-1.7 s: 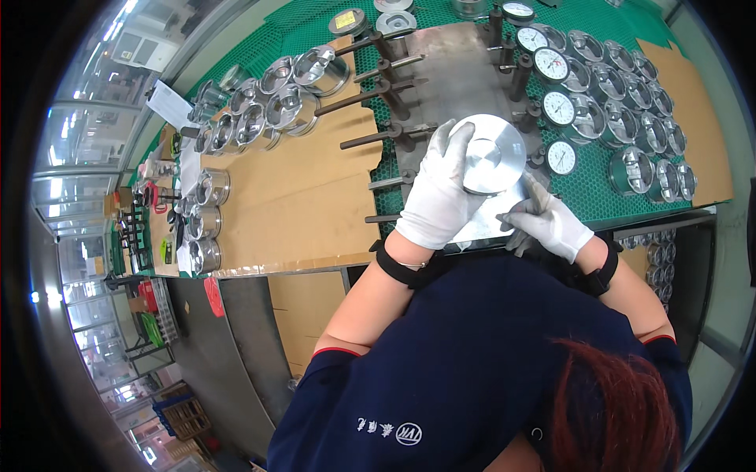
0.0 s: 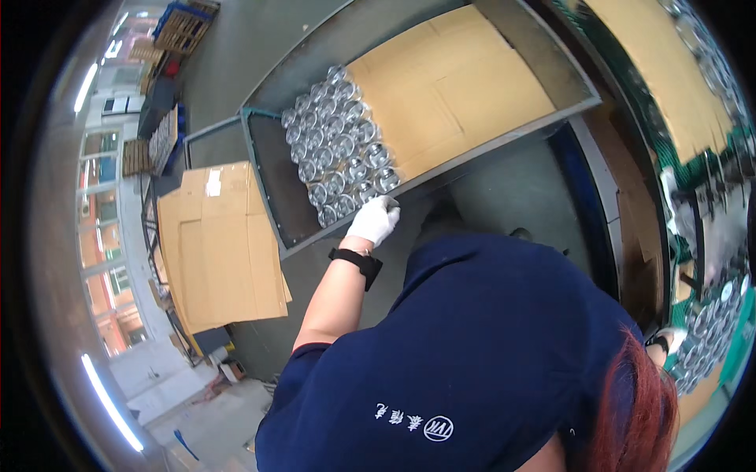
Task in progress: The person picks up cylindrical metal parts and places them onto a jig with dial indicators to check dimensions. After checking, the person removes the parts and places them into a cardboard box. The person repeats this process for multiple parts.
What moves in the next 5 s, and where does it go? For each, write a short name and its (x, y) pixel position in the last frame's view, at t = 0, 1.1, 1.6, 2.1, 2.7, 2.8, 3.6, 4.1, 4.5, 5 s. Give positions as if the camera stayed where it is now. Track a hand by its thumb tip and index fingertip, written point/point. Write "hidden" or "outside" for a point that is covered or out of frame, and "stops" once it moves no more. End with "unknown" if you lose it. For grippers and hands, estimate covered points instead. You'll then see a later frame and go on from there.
bunch of metal pistons: (378, 175) (373, 168) (387, 164) (398, 146) outside outside (673, 30) hidden hidden hidden
bunch of metal pistons: (352, 196) (342, 190) (348, 187) (351, 186) (351, 150) (368, 119) outside hidden hidden hidden
pair of metal pistons: (327, 216) (327, 216) (327, 216) (327, 216) (327, 216) (327, 216) (327, 216) (327, 216) (327, 215) (343, 233)
left hand: (396, 210)/(393, 206) (374, 194)/(350, 190) (378, 196)/(363, 189) (373, 197)/(364, 185) (359, 167)/(347, 153) (375, 141)/(362, 126) outside (431, 125)/(420, 113) (342, 208)/(336, 209) (348, 218)/(349, 225)
right hand: (675, 331)/(677, 332) (382, 185)/(370, 173) (396, 171)/(389, 169) (410, 159)/(403, 146) (580, 20)/outside (627, 17)/outside (673, 38)/(674, 29) (661, 17)/(657, 2) (496, 166)/(496, 139) (509, 196)/(497, 162)

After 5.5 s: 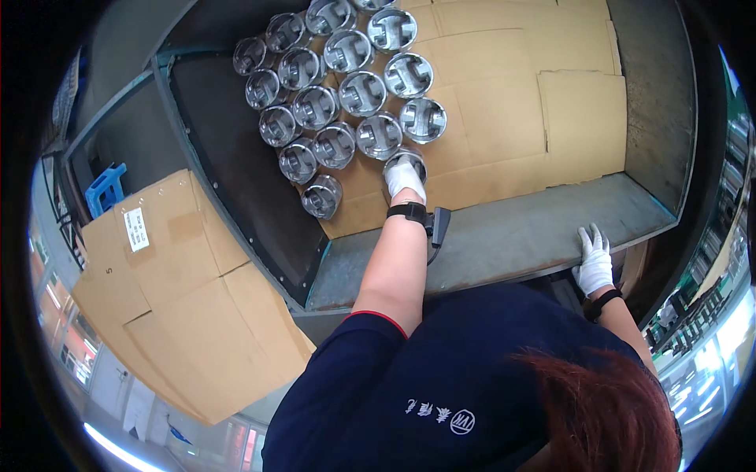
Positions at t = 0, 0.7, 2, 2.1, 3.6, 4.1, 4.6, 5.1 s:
pair of metal pistons: (405, 168) (396, 130) (471, 193) (486, 202) (716, 294) (716, 294) hidden hidden
pair of metal pistons: hidden hidden hidden hidden (655, 349) (650, 328) (598, 389) (481, 413)
pair of metal pistons: hidden hidden hidden hidden (643, 357) (643, 357) (640, 359) (649, 333)
left hand: (405, 152)/(409, 149) (413, 112)/(384, 125) (486, 199)/(476, 165) (497, 211)/(486, 174) (714, 307)/(729, 304) (658, 370)/(675, 359) (638, 365)/(649, 359) (644, 337)/(649, 333)
right hand: (577, 271)/(582, 229) (571, 274)/(577, 232) (591, 298)/(603, 280) (591, 305)/(602, 289) (636, 358)/(644, 359) (650, 327)/(654, 323) (590, 389)/(596, 387) (475, 418)/(473, 415)

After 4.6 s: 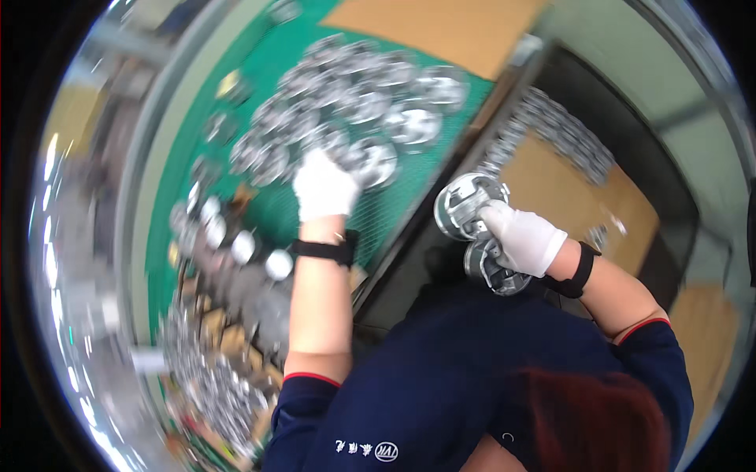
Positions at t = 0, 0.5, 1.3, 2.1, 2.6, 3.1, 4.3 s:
pair of metal pistons: (482, 231) (640, 318) (657, 237) (620, 196) (629, 191) stops
pair of metal pistons: (352, 156) (329, 163) (636, 182) (609, 179) (615, 178) stops
left hand: (358, 167)/(324, 151) (343, 160)/(328, 152) (635, 183)/(638, 175) (607, 181)/(610, 177) (599, 188)/(607, 176) (550, 186)/(550, 163) (406, 125)/(378, 107)
right hand: (498, 246)/(487, 224) (653, 311)/(653, 306) (655, 240)/(658, 232) (623, 199)/(622, 192) (624, 215)/(635, 202) (599, 291)/(604, 278) (420, 82)/(399, 78)

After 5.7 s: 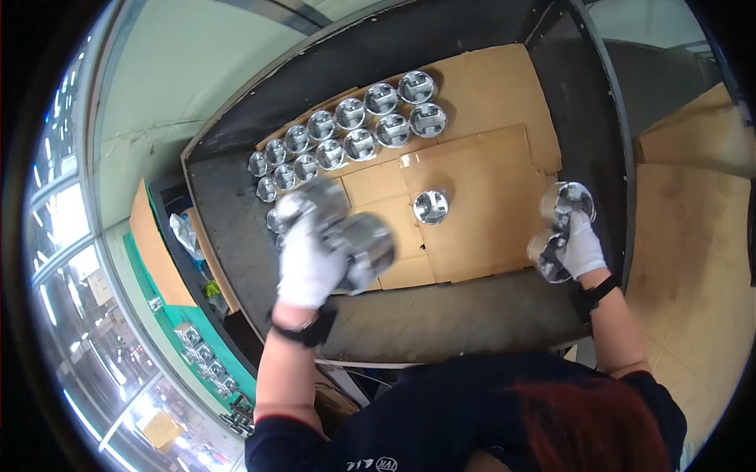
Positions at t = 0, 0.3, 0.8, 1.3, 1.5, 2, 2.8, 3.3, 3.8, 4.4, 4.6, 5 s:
pair of metal pistons: (337, 234) (480, 128) (460, 94) stops
pair of metal pistons: (560, 231) (544, 244) (544, 191) (536, 79) stops
shiny metal piston: (430, 206) (430, 206) (430, 206) (430, 206) (430, 206) (430, 206) (446, 211) (503, 100) (492, 69) stops
left hand: (333, 244)/(322, 210) (478, 135)/(477, 114) (454, 98)/(453, 80) (463, 102)/(462, 76) (465, 104)/(464, 78) (464, 98)/(464, 74) (463, 113)/(464, 73) (460, 106)/(462, 73) (461, 101)/(462, 73) (444, 196)/(446, 179) (413, 278)/(415, 267) (380, 349)/(386, 320)
right hand: (563, 240)/(569, 215) (545, 256)/(552, 232) (540, 195)/(546, 176) (536, 73)/(532, 64) (541, 75)/(534, 64) (461, 192)/(473, 185) (451, 216)/(457, 204) (511, 105)/(518, 100) (496, 80)/(497, 86) (536, 255)/(540, 250) (532, 276)/(534, 269) (538, 329)/(548, 313)

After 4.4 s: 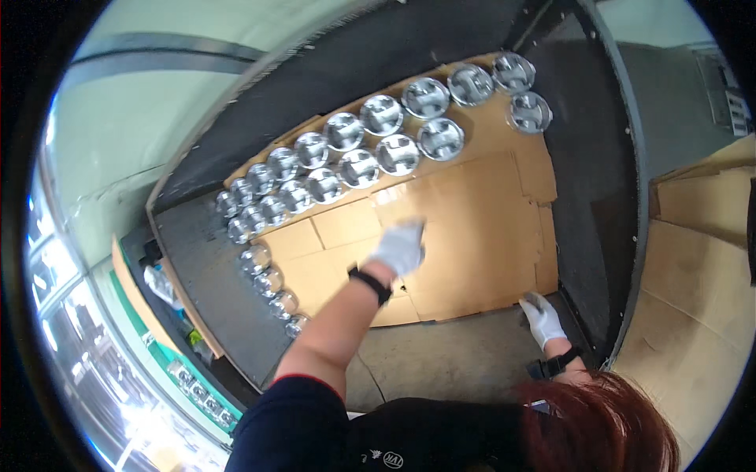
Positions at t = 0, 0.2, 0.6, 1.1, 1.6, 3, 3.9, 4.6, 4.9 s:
pair of metal pistons: hidden hidden (193, 396) (193, 396) (193, 396) (197, 383) (187, 396) (271, 302) (282, 268)
pair of metal pistons: hidden hidden (179, 379) (179, 379) (179, 379) (182, 371) (250, 362) (346, 304) (317, 271)
left hand: (418, 243)/(421, 221) (388, 333)/(391, 319) (337, 453)/(339, 433) unknown
right hand: (522, 301)/(527, 292) (517, 324)/(520, 312) (521, 380)/(533, 364) (493, 415)/(501, 399) (474, 408)/(481, 394) (181, 372)/(180, 370) (262, 368)/(247, 350) (355, 312)/(353, 294) (325, 276)/(324, 265)

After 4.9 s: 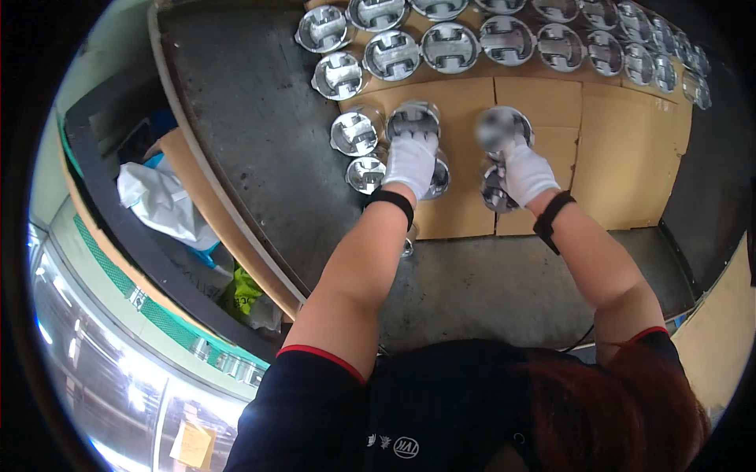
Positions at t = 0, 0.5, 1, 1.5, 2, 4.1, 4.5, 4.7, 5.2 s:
pair of metal pistons: (504, 159) (461, 135) (464, 143) stops
pair of metal pistons: hidden hidden hidden hidden (265, 381) outside (516, 379) (497, 347) (456, 262)
pair of metal pistons: (242, 367) (242, 367) (242, 367) (242, 367) (242, 367) (269, 381) (374, 368) (427, 286) (437, 212)
left hand: (424, 154)/(426, 144) (419, 148)/(420, 137) (422, 251)/(412, 212) (247, 386)/(229, 388) (254, 366)/(253, 362) (270, 378)/(250, 372) (372, 363)/(365, 342) (428, 285)/(427, 269) (443, 217)/(445, 203)
right hand: (508, 167)/(508, 151) (468, 139)/(466, 130) (491, 174)/(482, 134) (591, 242)/(596, 232) (571, 251)/(576, 238) (572, 318)/(592, 298) (559, 253)/(571, 227) (533, 246)/(543, 221) (493, 216)/(493, 201)

